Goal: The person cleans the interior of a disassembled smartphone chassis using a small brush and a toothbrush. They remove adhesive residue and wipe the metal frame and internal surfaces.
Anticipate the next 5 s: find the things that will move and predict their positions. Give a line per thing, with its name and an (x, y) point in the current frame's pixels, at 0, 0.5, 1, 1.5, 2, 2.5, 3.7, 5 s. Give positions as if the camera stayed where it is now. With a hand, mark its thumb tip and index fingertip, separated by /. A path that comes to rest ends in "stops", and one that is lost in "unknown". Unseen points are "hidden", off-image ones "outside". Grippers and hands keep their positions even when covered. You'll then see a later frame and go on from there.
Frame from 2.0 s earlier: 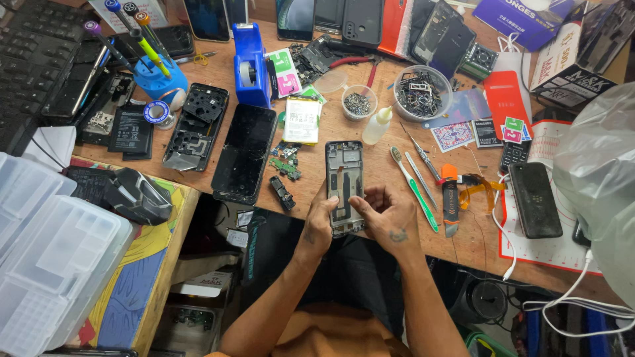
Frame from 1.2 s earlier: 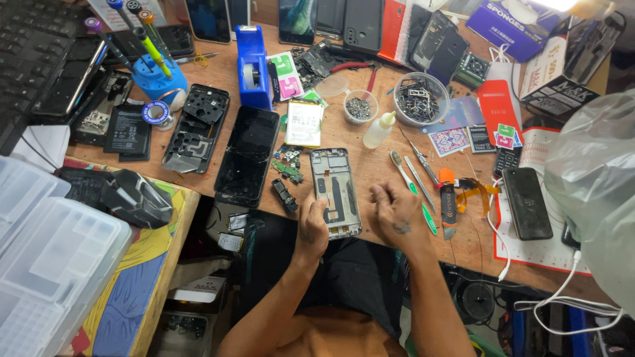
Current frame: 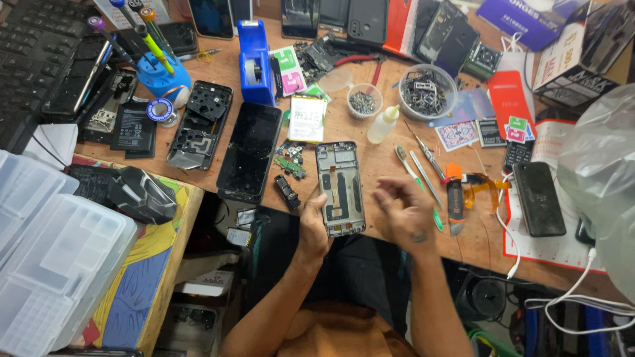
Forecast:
gray smartphone chassis: (340, 188) (344, 191) (347, 191) (344, 173) (348, 180) (348, 187) (346, 188) (350, 192)
left hand: (321, 195)/(340, 175) (314, 181)/(354, 179) (321, 181)/(352, 180) (322, 180)/(351, 191) (327, 183)/(346, 200) (333, 192)/(335, 181) (320, 177)/(358, 180) (326, 172)/(364, 190)
right hand: (377, 193)/(380, 184) (365, 206)/(371, 191) (336, 214)/(351, 202) (336, 197)/(343, 199) (344, 197)/(350, 203) (348, 204)/(353, 209) (336, 223)/(344, 213) (341, 231)/(349, 229)

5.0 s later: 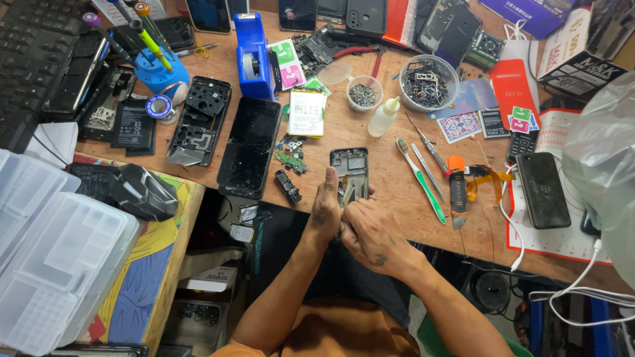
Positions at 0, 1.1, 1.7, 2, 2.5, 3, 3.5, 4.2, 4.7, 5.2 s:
left hand: (325, 168)/(365, 185) (331, 167)/(364, 185) (324, 172)/(364, 177) (323, 176)/(360, 173) (323, 179)/(359, 171) (332, 178)/(364, 179) (328, 167)/(361, 176) (324, 169)/(359, 182) (312, 172)/(361, 177) (315, 174)/(362, 180)
right hand: (342, 227)/(350, 225) (350, 233)/(353, 218) (345, 230)/(350, 215) (351, 225)/(353, 218) (354, 224)/(351, 212) (361, 192)/(380, 188) (364, 195)/(377, 197) (362, 196)/(371, 212) (359, 214)/(379, 211) (367, 207)/(379, 227)

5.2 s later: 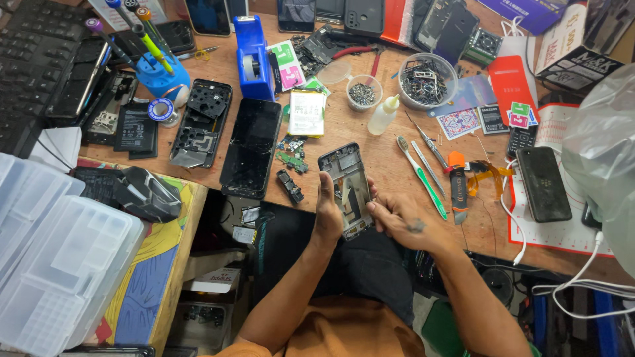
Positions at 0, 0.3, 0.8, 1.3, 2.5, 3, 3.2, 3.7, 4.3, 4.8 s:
left hand: (318, 173)/(364, 179) (320, 171)/(368, 180) (323, 177)/(366, 175) (323, 182)/(363, 174) (325, 177)/(366, 177) (328, 179)/(371, 181) (327, 174)/(370, 180) (333, 179)/(373, 181) (324, 173)/(365, 172) (326, 178)/(368, 176)
right hand: (370, 206)/(382, 226) (375, 207)/(383, 222) (373, 205)/(377, 209) (361, 207)/(379, 207) (368, 205)/(374, 223) (372, 207)/(372, 224) (370, 213)/(374, 229) (367, 207)/(365, 226) (370, 198)/(373, 199) (354, 213)/(367, 233)

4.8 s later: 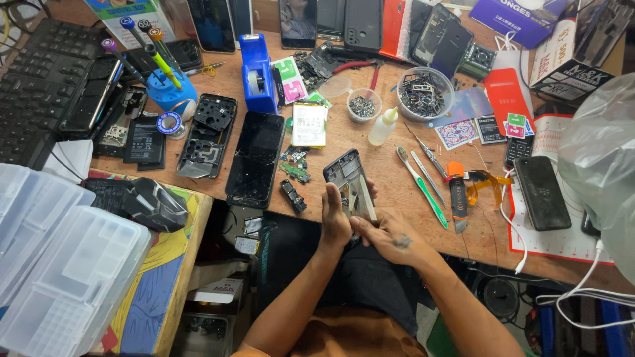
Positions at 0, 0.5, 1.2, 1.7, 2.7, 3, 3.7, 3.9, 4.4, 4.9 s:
gray smartphone chassis: (351, 190) (353, 192) (361, 192) (350, 189) (356, 193) (359, 196) (360, 202) (356, 200) (348, 196) (287, 195)
translucent adhesive film: (361, 200) (364, 201) (371, 201) (364, 201) (364, 208) (369, 209) (372, 190) (399, 179) (449, 230) (501, 259)
left hand: (325, 187)/(367, 184) (328, 186)/(368, 183) (340, 185)/(377, 187) (324, 183)/(367, 178) (329, 185)/(371, 181) (332, 181)/(373, 182) (336, 174)/(375, 184) (326, 175)/(373, 183) (346, 189)/(366, 183) (275, 193)/(294, 169)
right hand: (353, 221)/(367, 241) (357, 219)/(367, 239) (363, 218)/(374, 236) (358, 219)/(363, 217) (374, 219)/(376, 237) (375, 213)/(378, 231) (394, 188)/(390, 200) (422, 177)/(418, 189) (469, 213)/(469, 209) (521, 246)/(524, 247)

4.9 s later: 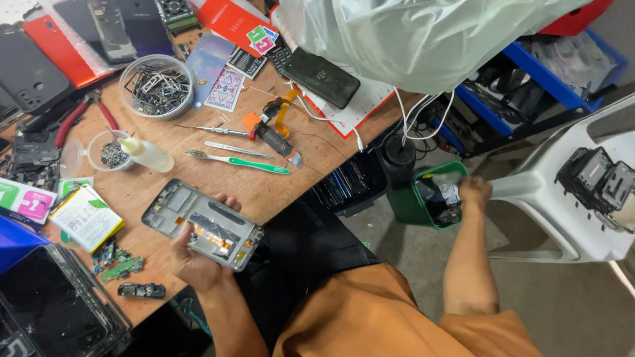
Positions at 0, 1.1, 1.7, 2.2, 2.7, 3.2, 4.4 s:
gray smartphone chassis: (202, 224) (235, 178) (204, 186) (143, 199) (160, 189) (174, 189) (182, 191)
phone display panel with orange flex cable: hidden hidden hidden hidden hidden (262, 180) (275, 171)
left hand: (184, 230)/(202, 194) (245, 178)/(276, 162) (221, 183)/(262, 165) (223, 188)/(241, 161) (275, 205)/(238, 152) (273, 215)/(232, 157) (293, 212)/(237, 165)
right hand: (464, 174)/(467, 173) (268, 180)/(256, 159) (277, 201)/(284, 178) (268, 238)/(267, 211) (287, 226)/(279, 204) (301, 219)/(291, 201) (318, 194)/(314, 191)

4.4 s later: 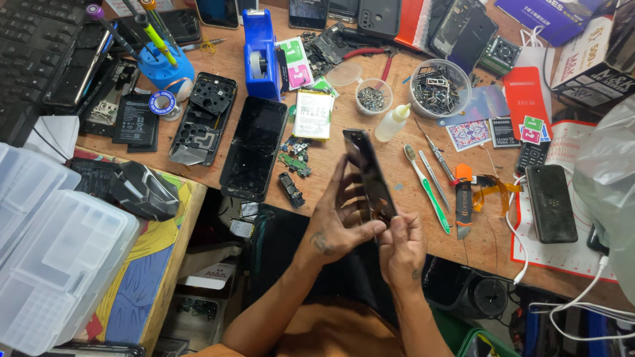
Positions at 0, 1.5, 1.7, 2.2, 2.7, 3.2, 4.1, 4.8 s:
gray smartphone chassis: (365, 184) (382, 205) (403, 194) (403, 194) (403, 194) (403, 194) (403, 194) (392, 155)
phone display panel with orange flex cable: (372, 178) (327, 198) (341, 202) (388, 214) (433, 224) (496, 206) hidden hidden
left hand: (380, 228)/(341, 157) (301, 196)/(345, 185) (314, 201)/(360, 194) (372, 225)/(360, 179) (361, 239)/(364, 212) (306, 222)/(303, 201) (313, 199)/(309, 183) (352, 210)/(332, 175)
right hand: (399, 218)/(396, 213) (404, 239)/(415, 222) (400, 248)/(406, 232) (393, 245)/(391, 225) (448, 231)/(454, 214) (507, 195)/(513, 196) (625, 247)/outside (377, 200)/(384, 185)

